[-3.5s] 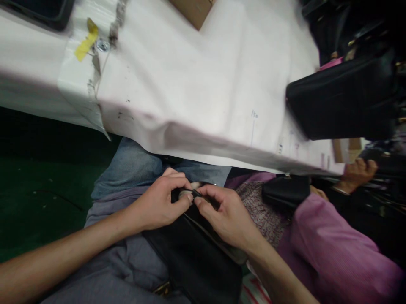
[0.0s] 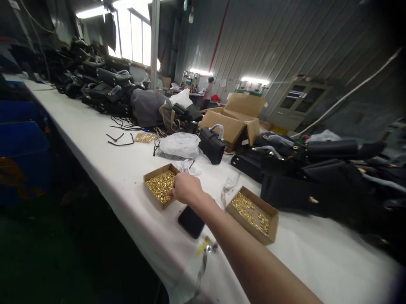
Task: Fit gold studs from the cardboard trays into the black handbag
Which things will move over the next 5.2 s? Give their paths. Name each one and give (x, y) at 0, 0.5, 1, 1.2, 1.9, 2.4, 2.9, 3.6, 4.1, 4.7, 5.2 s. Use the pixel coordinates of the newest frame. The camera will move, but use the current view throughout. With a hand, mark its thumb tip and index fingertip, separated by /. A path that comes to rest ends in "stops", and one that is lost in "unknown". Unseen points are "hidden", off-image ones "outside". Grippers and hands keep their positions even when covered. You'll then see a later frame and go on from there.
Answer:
small gold stud: hidden hidden (226, 222) outside outside outside outside hidden hidden hidden hidden

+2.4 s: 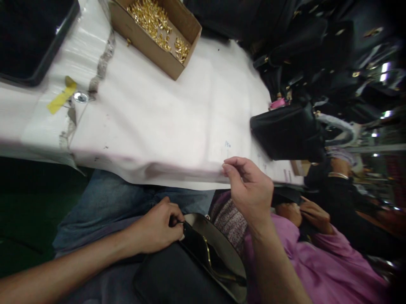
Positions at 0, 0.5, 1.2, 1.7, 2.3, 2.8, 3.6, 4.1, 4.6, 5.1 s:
black handbag: (190, 270) (182, 285) (186, 289) (182, 291) (183, 298) (183, 295) (185, 288) (196, 291) (204, 289) (207, 283)
small gold stud: (224, 163) (187, 225) hidden hidden hidden hidden hidden hidden hidden hidden
left hand: (181, 229)/(183, 232) (182, 226)/(183, 233) (183, 227)/(185, 234) (182, 229)/(182, 235) (183, 233)/(183, 238) (180, 227)/(181, 240) (172, 223)/(191, 192) (177, 237)/(182, 239) (185, 247)/(199, 230) (194, 214)/(182, 219)
right hand: (228, 166)/(228, 162) (196, 232)/(189, 234) (195, 232)/(192, 234) (192, 231)/(191, 224) (193, 234)/(190, 228) (192, 235)/(188, 228) (188, 237)/(185, 235) (190, 230)/(188, 232) (190, 234)/(188, 229) (213, 245)/(202, 224)

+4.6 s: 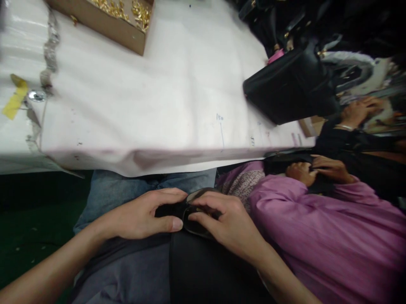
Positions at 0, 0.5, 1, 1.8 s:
black handbag: (209, 260) (215, 254) (218, 262) (212, 230)
left hand: (185, 225)/(199, 208) (193, 195)/(183, 202) (188, 198)/(195, 199) (185, 198)/(194, 189)
right hand: (193, 213)/(190, 209) (218, 220)/(204, 202) (259, 258)/(238, 232) (250, 230)/(256, 211)

